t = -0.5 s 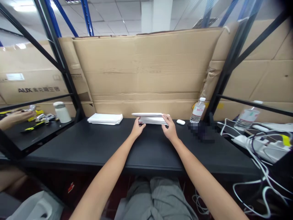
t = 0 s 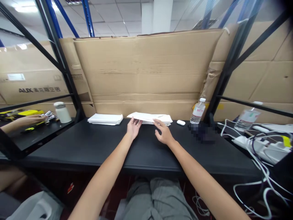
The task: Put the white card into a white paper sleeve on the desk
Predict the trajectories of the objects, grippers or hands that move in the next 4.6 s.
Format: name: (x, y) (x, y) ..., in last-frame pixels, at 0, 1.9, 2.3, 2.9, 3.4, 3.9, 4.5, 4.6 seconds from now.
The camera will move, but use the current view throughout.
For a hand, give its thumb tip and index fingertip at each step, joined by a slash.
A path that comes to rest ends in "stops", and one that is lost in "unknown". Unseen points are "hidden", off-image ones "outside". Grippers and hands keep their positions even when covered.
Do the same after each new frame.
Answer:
white paper sleeve: (145, 117) (141, 123) (139, 125) (139, 129) (139, 131) stops
white card-like remote: hidden (161, 130) (164, 130) (171, 131) stops
left hand: (134, 117)/(136, 117) (128, 115)/(130, 112) (127, 120)/(125, 115) (120, 121)/(121, 120) (143, 133)/(143, 128) (144, 133)/(143, 129) stops
right hand: (157, 131)/(151, 122) (161, 135)/(159, 127) (170, 134)/(166, 128) (176, 133)/(171, 128) (175, 131)/(170, 127) (168, 125)/(166, 125) (166, 122)/(163, 120) (167, 122)/(164, 121)

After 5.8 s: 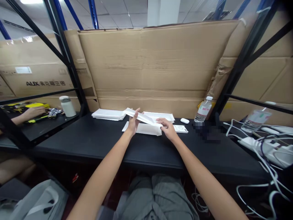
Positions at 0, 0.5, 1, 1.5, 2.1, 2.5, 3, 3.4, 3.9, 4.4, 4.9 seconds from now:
white paper sleeve: (143, 119) (140, 121) (137, 122) (135, 123) (143, 119) (148, 121) (149, 122) (141, 122) (142, 124) (143, 126) (143, 128)
white card-like remote: hidden hidden hidden (152, 135) (166, 125) (172, 124) (174, 126) stops
left hand: (137, 112)/(135, 107) (128, 108)/(131, 108) (126, 108)/(130, 107) (120, 109)/(127, 108) (131, 114)/(127, 109) (137, 120)/(136, 115) (137, 120)/(137, 115) (126, 118)/(127, 114) (127, 119)/(128, 118) (133, 121)/(133, 116) (146, 133)/(147, 128)
right hand: (162, 128)/(157, 125) (162, 130)/(156, 125) (154, 133)/(153, 132) (153, 136)/(152, 131) (165, 129)/(165, 120) (174, 128)/(173, 117) (178, 131)/(175, 122) (181, 130)/(178, 123) (185, 131)/(179, 123) stops

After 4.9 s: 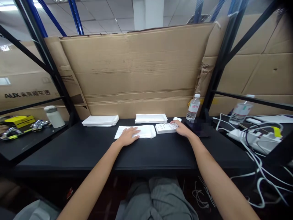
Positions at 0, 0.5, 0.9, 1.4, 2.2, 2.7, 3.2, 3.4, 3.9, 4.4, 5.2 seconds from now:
left hand: (139, 137)/(141, 131) (139, 137)/(141, 131) (139, 137)/(140, 131) (139, 136)/(141, 131) (139, 137)/(141, 131) (139, 137)/(141, 131) (139, 138)/(141, 131) (139, 137)/(141, 132) (139, 137)/(141, 132) (140, 132)/(141, 127) (136, 115)/(136, 117)
right hand: (178, 130)/(170, 124) (178, 131)/(170, 125) (177, 131)/(170, 125) (175, 130)/(169, 125) (175, 131)/(169, 126) (176, 132)/(169, 126) (177, 131)/(169, 127) (177, 131)/(169, 126) (178, 132)/(169, 127) (179, 132)/(169, 126) (181, 125)/(176, 120)

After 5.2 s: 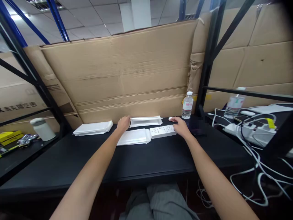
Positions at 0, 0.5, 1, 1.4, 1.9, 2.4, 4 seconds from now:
white paper sleeve: (146, 119) (149, 105) (149, 110) (152, 109) (138, 111) (130, 111) (119, 130)
left hand: (130, 119)/(130, 121) (132, 105)/(133, 106) (134, 96)/(135, 96) (140, 90)/(137, 83) (137, 100)/(140, 100) (125, 99)/(130, 95) (111, 125)/(101, 123)
right hand: (175, 125)/(170, 121) (174, 115)/(173, 112) (160, 121)/(160, 116) (160, 122)/(160, 116) (166, 122)/(166, 116) (174, 131)/(173, 128) (171, 120)/(170, 118)

